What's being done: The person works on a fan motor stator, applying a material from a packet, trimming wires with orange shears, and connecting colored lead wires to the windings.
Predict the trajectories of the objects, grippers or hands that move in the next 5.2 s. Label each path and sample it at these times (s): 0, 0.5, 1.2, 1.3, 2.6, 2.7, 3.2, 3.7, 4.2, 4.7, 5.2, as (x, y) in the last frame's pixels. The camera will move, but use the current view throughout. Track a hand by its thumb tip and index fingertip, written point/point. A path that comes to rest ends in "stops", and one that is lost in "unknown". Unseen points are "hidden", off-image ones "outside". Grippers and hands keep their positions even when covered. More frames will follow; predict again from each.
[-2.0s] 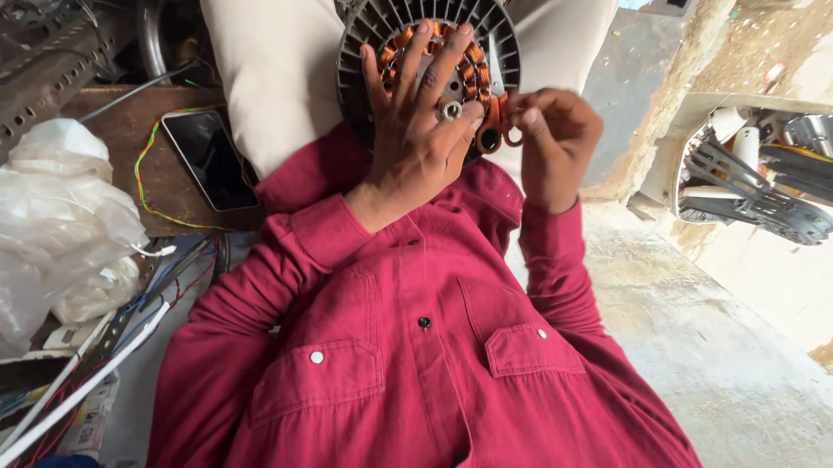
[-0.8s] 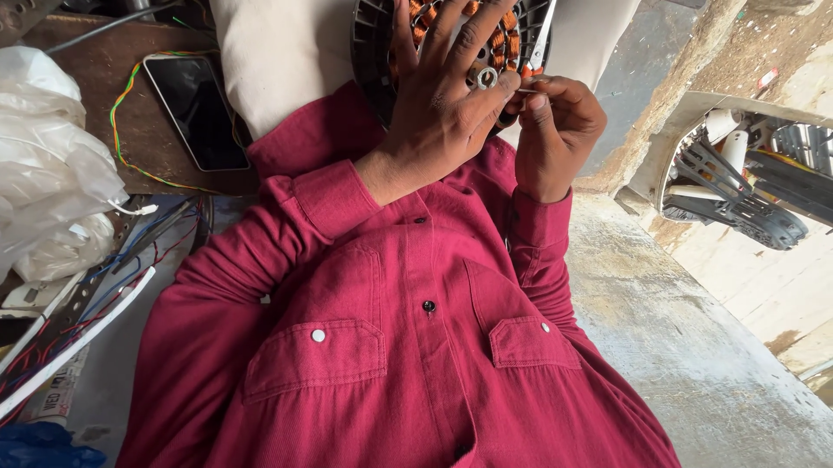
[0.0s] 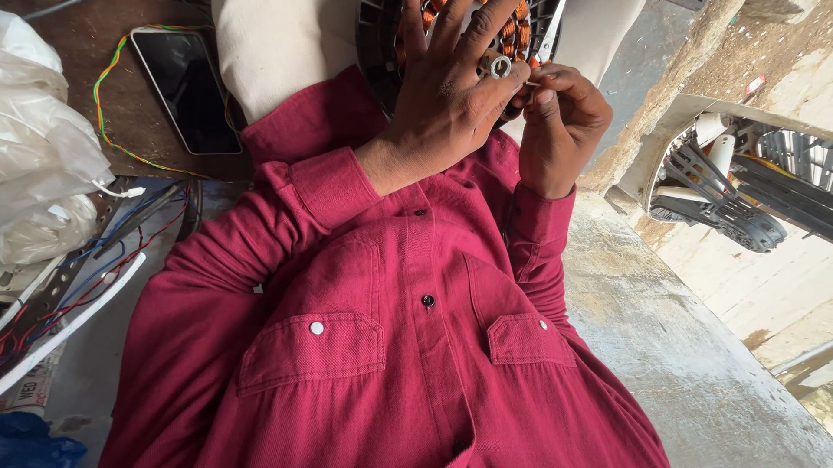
fan stator with copper windings: (463, 26) (469, 26) (476, 34) (475, 35) (479, 32) (480, 30) (486, 26) (487, 25) (487, 24) (490, 22) (481, 35)
left hand: (501, 83)/(515, 72) (490, 85)/(482, 88) (478, 88)/(471, 88) (480, 87)/(473, 86) (503, 82)/(498, 84) (503, 80)/(495, 86) (509, 85)/(507, 81) (515, 76)/(510, 77) (514, 72)/(512, 73) (509, 60)/(529, 55) (507, 100)/(518, 91)
right hand: (543, 93)/(544, 79) (536, 90)/(537, 82) (523, 87)/(526, 81) (516, 86)/(522, 79) (508, 106)/(523, 96) (512, 102)/(524, 89) (520, 90)/(534, 81) (518, 93)/(532, 87) (524, 96)/(535, 87) (507, 112)/(520, 100) (522, 76)/(520, 70)

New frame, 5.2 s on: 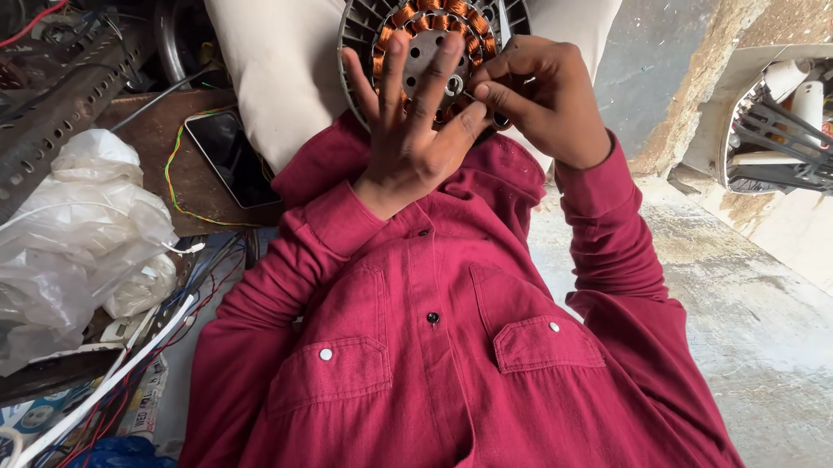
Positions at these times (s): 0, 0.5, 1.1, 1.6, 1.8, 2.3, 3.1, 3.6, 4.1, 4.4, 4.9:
left hand: (474, 109)/(482, 99) (459, 101)/(462, 103) (450, 108)/(453, 105) (452, 119)/(450, 107) (453, 110)/(455, 105) (463, 106)/(454, 118) (461, 106)/(449, 118) (464, 109)/(453, 121) (467, 107)/(454, 122) (471, 106)/(464, 114) (465, 105)/(456, 116)
right hand: (482, 85)/(481, 79) (494, 97)/(500, 85) (496, 120)/(482, 106) (483, 115)/(485, 109) (484, 112)/(487, 118) (478, 123)/(486, 123) (490, 120)/(492, 99) (484, 124)/(494, 118) (491, 123)/(496, 123) (496, 127)/(501, 119) (490, 115)/(485, 119)

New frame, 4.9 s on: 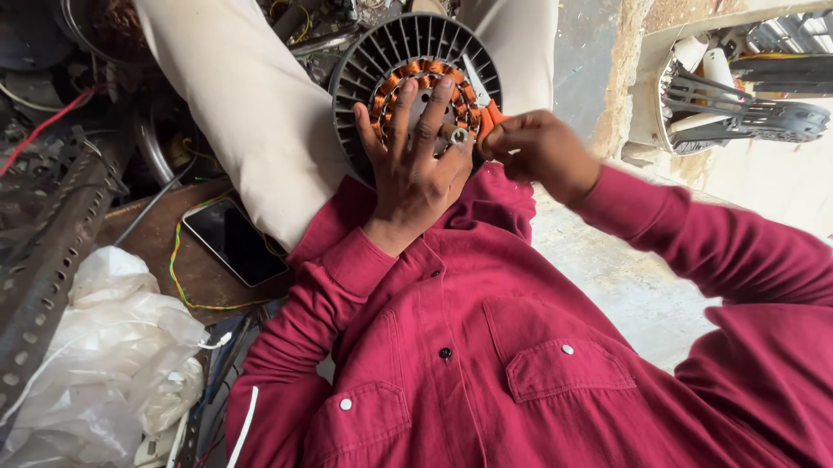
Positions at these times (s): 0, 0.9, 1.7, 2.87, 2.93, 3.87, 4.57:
fan stator with copper windings: (424, 112) (425, 111) (426, 111) (403, 128) (399, 127) (406, 104) (403, 102)
left hand: (465, 141)/(458, 153) (463, 141)/(459, 149) (473, 153)/(466, 141) (416, 163)/(415, 163) (420, 158)/(421, 163) (441, 131)/(440, 132) (446, 134)/(450, 130)

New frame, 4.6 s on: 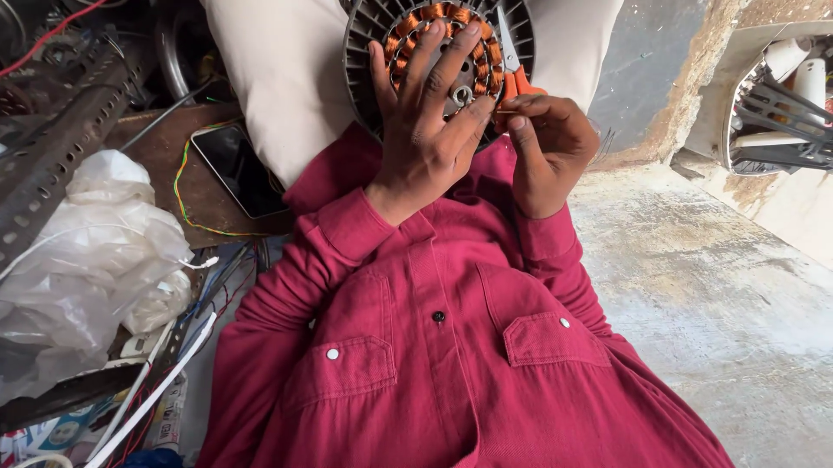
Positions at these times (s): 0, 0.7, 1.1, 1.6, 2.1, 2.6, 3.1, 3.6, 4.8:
left hand: (480, 106)/(485, 102) (482, 106)/(482, 109) (477, 109)/(480, 106) (466, 110)/(464, 110) (462, 114)/(461, 108) (455, 115)/(460, 106) (460, 120)/(462, 108) (462, 115)/(458, 110) (466, 107)/(452, 98)
right hand: (516, 114)/(523, 110) (513, 114)/(520, 110) (508, 115)/(514, 108) (495, 112)/(501, 105) (485, 112)/(503, 95) (479, 115)/(486, 109) (471, 119)/(482, 112) (488, 114)/(501, 104) (497, 110)/(504, 99)

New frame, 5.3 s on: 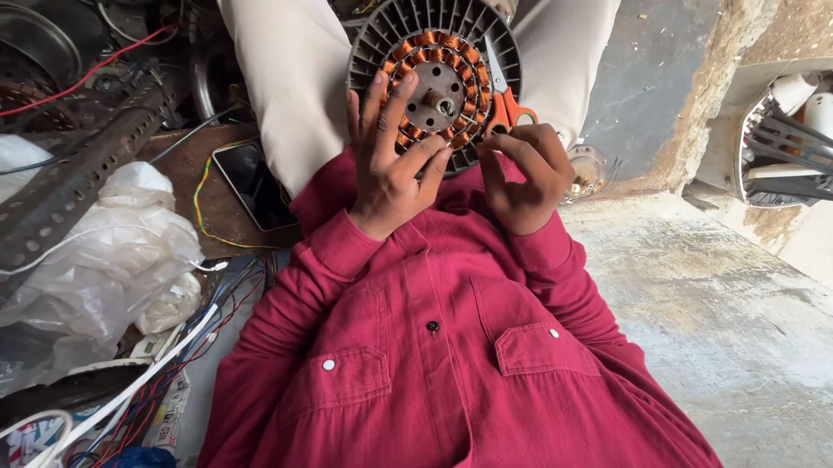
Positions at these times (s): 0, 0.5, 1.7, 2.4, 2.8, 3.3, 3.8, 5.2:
twisted green, yellow and orange lead wires: (197, 204) (197, 204) (197, 204) (215, 230) (167, 179) (326, 121) (370, 153) (368, 182)
left hand: (447, 146)/(439, 141) (448, 162)/(450, 151) (262, 263)/(251, 252) (204, 140)/(208, 140) (137, 129)/(147, 123) (330, 136)/(336, 145) (382, 161)/(389, 162) (349, 174)/(353, 178)
right hand: (482, 147)/(490, 134) (479, 139)/(480, 134) (201, 100)/(200, 95) (210, 57)/(201, 53) (190, 92)/(185, 75) (355, 123)/(355, 118) (391, 170)/(387, 143) (422, 156)/(411, 165)

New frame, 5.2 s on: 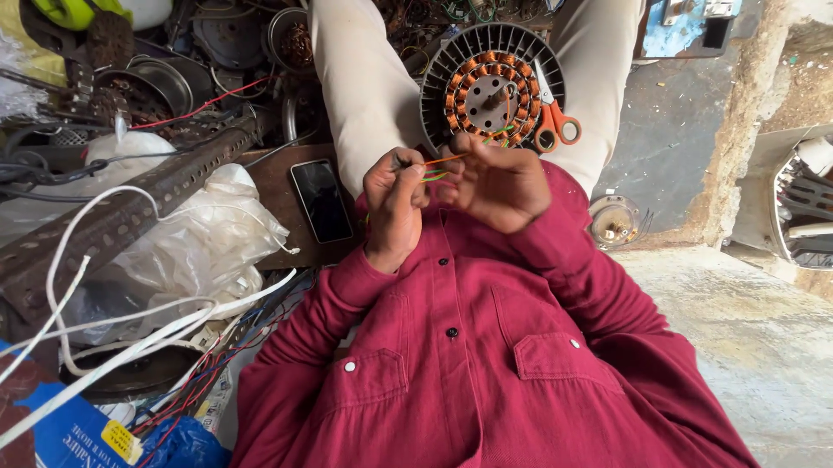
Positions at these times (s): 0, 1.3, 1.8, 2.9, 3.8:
twisted green, yellow and orange lead wires: (436, 169) (417, 166) (436, 176) (444, 172) (446, 174)
left hand: (418, 168)/(421, 172) (375, 165)/(382, 172) (427, 183)/(427, 184) (422, 182)/(423, 186) (399, 179)/(399, 184)
right hand: (484, 147)/(474, 155) (465, 151)/(453, 152) (458, 153)/(449, 157) (492, 143)/(491, 147) (552, 132)/(538, 130)

